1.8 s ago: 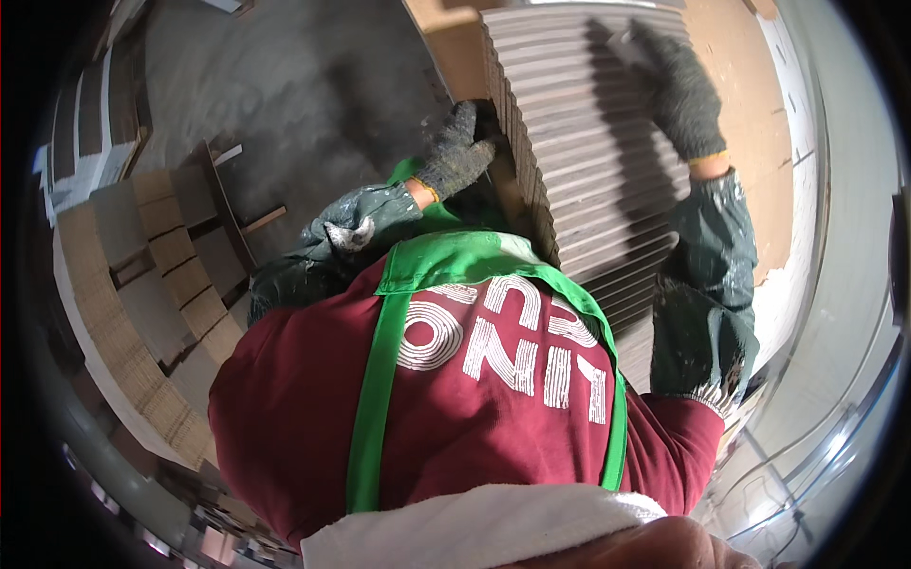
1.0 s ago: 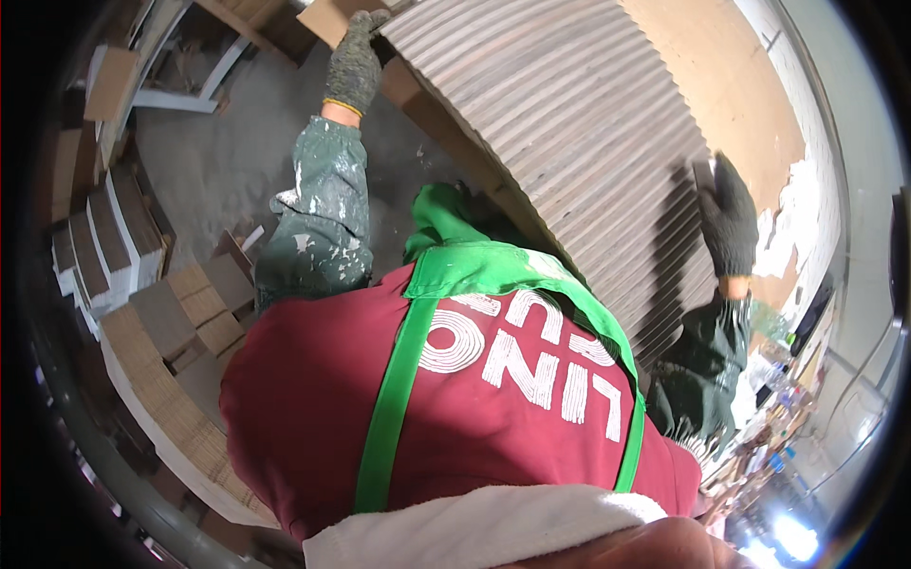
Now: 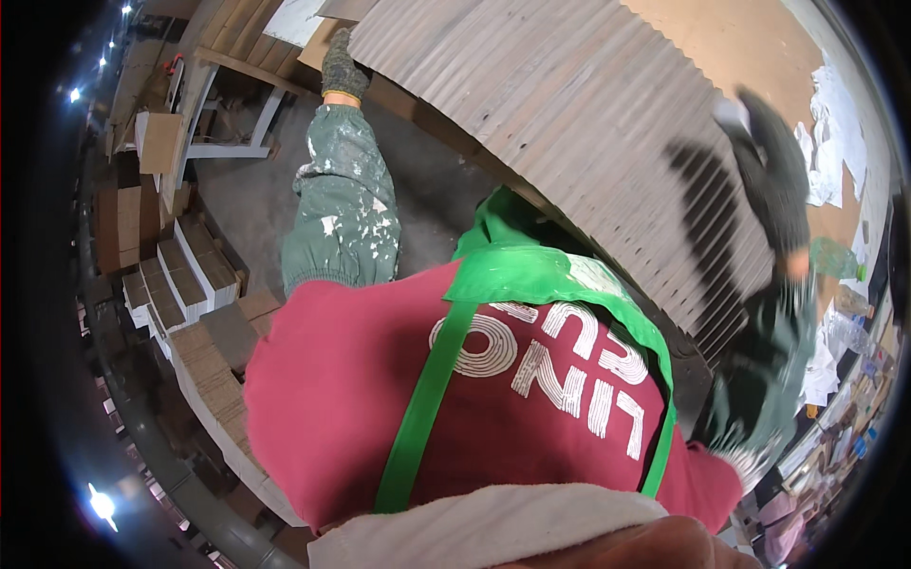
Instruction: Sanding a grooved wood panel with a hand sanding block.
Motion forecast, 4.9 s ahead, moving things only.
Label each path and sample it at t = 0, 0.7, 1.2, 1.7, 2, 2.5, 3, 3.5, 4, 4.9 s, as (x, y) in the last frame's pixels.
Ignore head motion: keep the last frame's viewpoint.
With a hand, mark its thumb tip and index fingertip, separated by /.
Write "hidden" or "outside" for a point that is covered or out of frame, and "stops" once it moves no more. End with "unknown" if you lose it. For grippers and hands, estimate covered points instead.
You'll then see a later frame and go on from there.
grooved panel of grey wood slats: (576, 128) (576, 128) (576, 128) (576, 128) (576, 128) (576, 128) (576, 128) (576, 128) (576, 128) (662, 170)
small sanding block: (730, 117) hidden hidden hidden (835, 321) (830, 274) (818, 186) (783, 89) (726, 2) (811, 347)
left hand: (366, 49)/(353, 32) (413, 21)/(415, 8) (419, 39)/(432, 28) (385, 28)/(401, 22) (354, 32)/(375, 24) (347, 38)/(363, 31) (351, 48)/(371, 45) (368, 66)/(373, 56) (386, 69)/(377, 47) (509, 39)/(498, 7)
right hand: (742, 139)/(744, 96) outside outside (828, 357)/(832, 344) (838, 329)/(842, 313) (833, 290)/(838, 270) outside outside (734, 10)/outside (805, 349)/(816, 345)

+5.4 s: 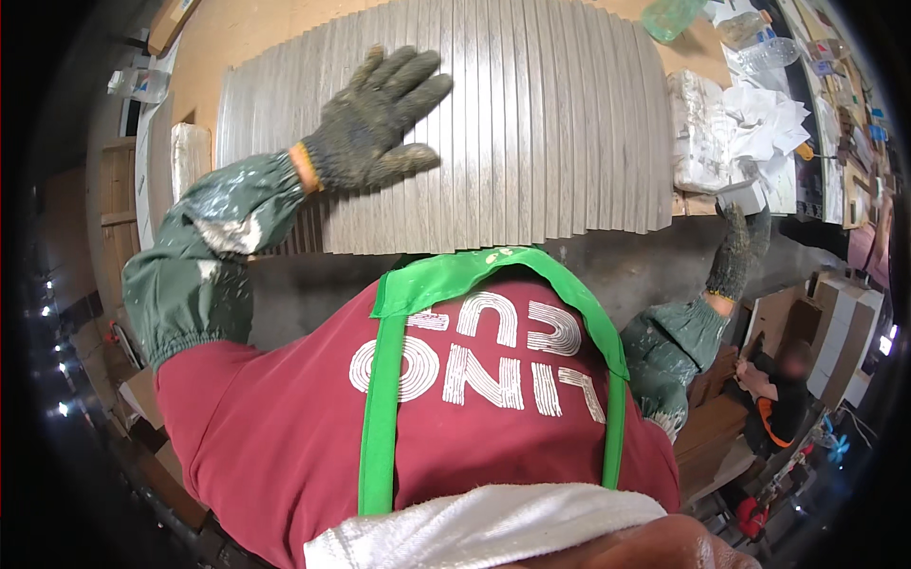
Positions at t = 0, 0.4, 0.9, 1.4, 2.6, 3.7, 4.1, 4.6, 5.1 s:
grooved panel of grey wood slats: (463, 125) (490, 123) (510, 115) (498, 119) (453, 92) (384, 126) (404, 116) (307, 145) (313, 147)
small sanding block: (740, 198) (737, 227) (758, 259) (762, 223) hidden hidden hidden hidden hidden
left hand: (433, 153)/(442, 78) (548, 145)/(571, 81) (647, 148)/(664, 106) (702, 48)/(690, 25) (723, 207)/(735, 168) (245, 52)/(247, 37) (260, 62)/(265, 58) (264, 264)/(255, 194) (267, 255)/(261, 215)
right hand: (734, 203)/(752, 189) (733, 237)/(745, 229) (758, 267)/(763, 262) (738, 272)/(744, 262) unknown

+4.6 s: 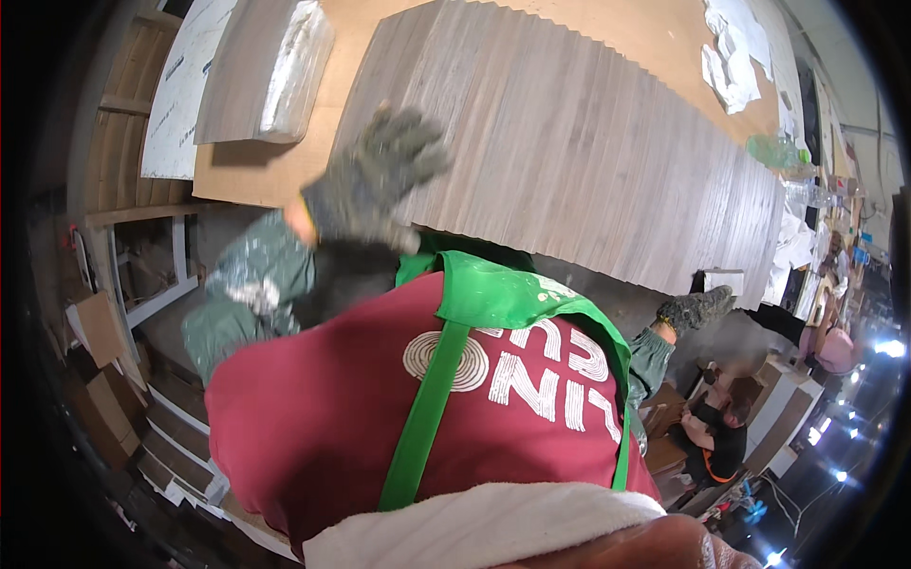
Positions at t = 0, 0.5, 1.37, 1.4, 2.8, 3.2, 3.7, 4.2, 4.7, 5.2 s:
grooved panel of grey wood slats: (562, 149) (556, 152) (616, 162) (616, 162) (589, 143) (647, 176) (668, 180) (702, 218) stops
small sanding block: hidden hidden (718, 293) (720, 291) (710, 322) (724, 315) (735, 324) (741, 287) (756, 269) (727, 256)
left hand: (416, 242)/(450, 157) (407, 230)/(433, 182) (599, 232)/(635, 189) (611, 227)/(647, 185) (670, 79)/(655, 44) (727, 239)/(738, 218) (692, 289)/(720, 287) (745, 272)/(754, 253) (759, 285)/(757, 260) (732, 270)/(718, 250)

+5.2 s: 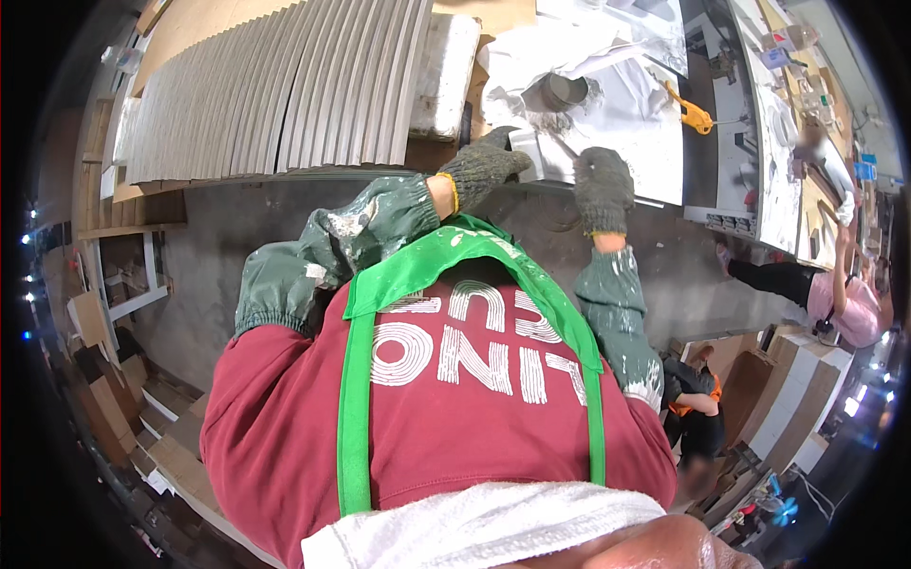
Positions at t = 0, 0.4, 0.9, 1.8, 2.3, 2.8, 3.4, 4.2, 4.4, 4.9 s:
small sanding block: (524, 148) (549, 131) (543, 118) (541, 115) (539, 117) (542, 119) (540, 120) stops
thin metal scraper blade: (567, 148) (577, 88) (570, 93) (575, 111) (566, 121) (561, 133) (570, 126) (588, 94) stops
left hand: (528, 162)/(514, 146) (540, 131)/(543, 129) (529, 113)/(533, 115) (526, 107)/(537, 111) (529, 111)/(542, 118) (531, 109)/(540, 112) (529, 107)/(539, 110) (521, 124)/(529, 119) (514, 104)/(525, 107) (526, 137)/(530, 122)
right hand: (582, 159)/(588, 157) (595, 90)/(601, 84) (586, 100)/(593, 89) (601, 110)/(598, 109) (595, 111)/(591, 110) (592, 125)/(587, 122) (595, 125)/(592, 121) (608, 95)/(606, 92) (614, 90)/(612, 87) (618, 103)/(615, 102)

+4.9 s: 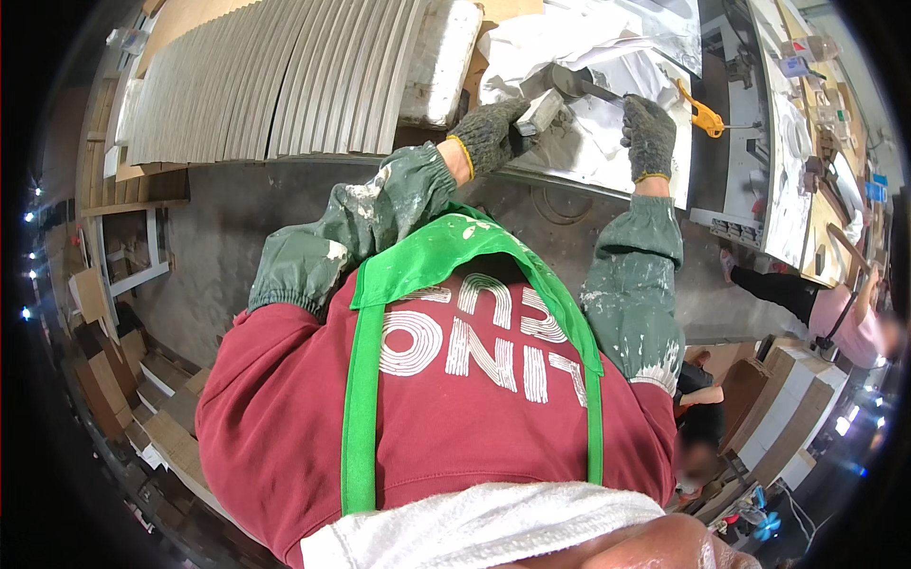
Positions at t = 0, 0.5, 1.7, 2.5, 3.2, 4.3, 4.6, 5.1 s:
thin metal scraper blade: (602, 92) (602, 90) (586, 110) (588, 108) (571, 118) (563, 135) (569, 134) (599, 116)
left hand: (530, 132)/(535, 116) (520, 104)/(532, 110) (531, 130)/(543, 111) (525, 119)/(535, 108) (522, 100)/(534, 102) (523, 95)/(532, 95) (534, 119)/(541, 110) (527, 110)/(547, 118)
right hand: (628, 102)/(625, 101) (629, 100)/(627, 98) (614, 118)/(604, 113) (620, 119)/(612, 113) (589, 146)/(597, 132) (607, 141)/(597, 133) (607, 137)/(598, 128) (625, 133)/(619, 123)

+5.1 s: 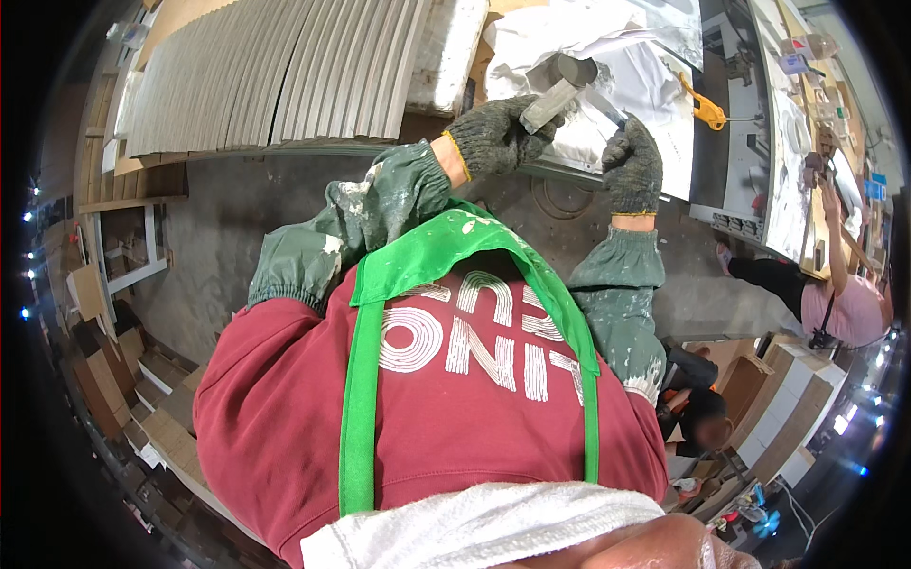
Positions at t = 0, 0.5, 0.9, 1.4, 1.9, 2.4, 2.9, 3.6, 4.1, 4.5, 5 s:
small sanding block: (548, 105) (546, 103) (548, 110) (544, 110) (536, 105) (532, 103) (558, 49) (414, 3) outside (377, 100) (428, 40)
thin metal scraper blade: (604, 107) (570, 114) (570, 125) (599, 99) (584, 118) (570, 133) hidden hidden hidden hidden hidden
left hand: (532, 100)/(552, 108) (529, 101)/(552, 108) (530, 106)/(539, 99) (535, 132)/(543, 105) (518, 101)/(538, 103) (512, 106)/(532, 105) (488, 144)/(500, 158) (214, 160)/(229, 157) (218, 37)/(218, 30) (221, 25)/(217, 15) (219, 28)/(213, 20)
right hand: (630, 123)/(623, 115) (610, 117)/(596, 110) (611, 119)/(604, 115) (628, 110)/(619, 105) (613, 126)/(607, 123) (569, 153)/(579, 133) (560, 56)/(564, 35) (398, 12)/outside outside (385, 120)/(383, 81) (423, 48)/(441, 18)

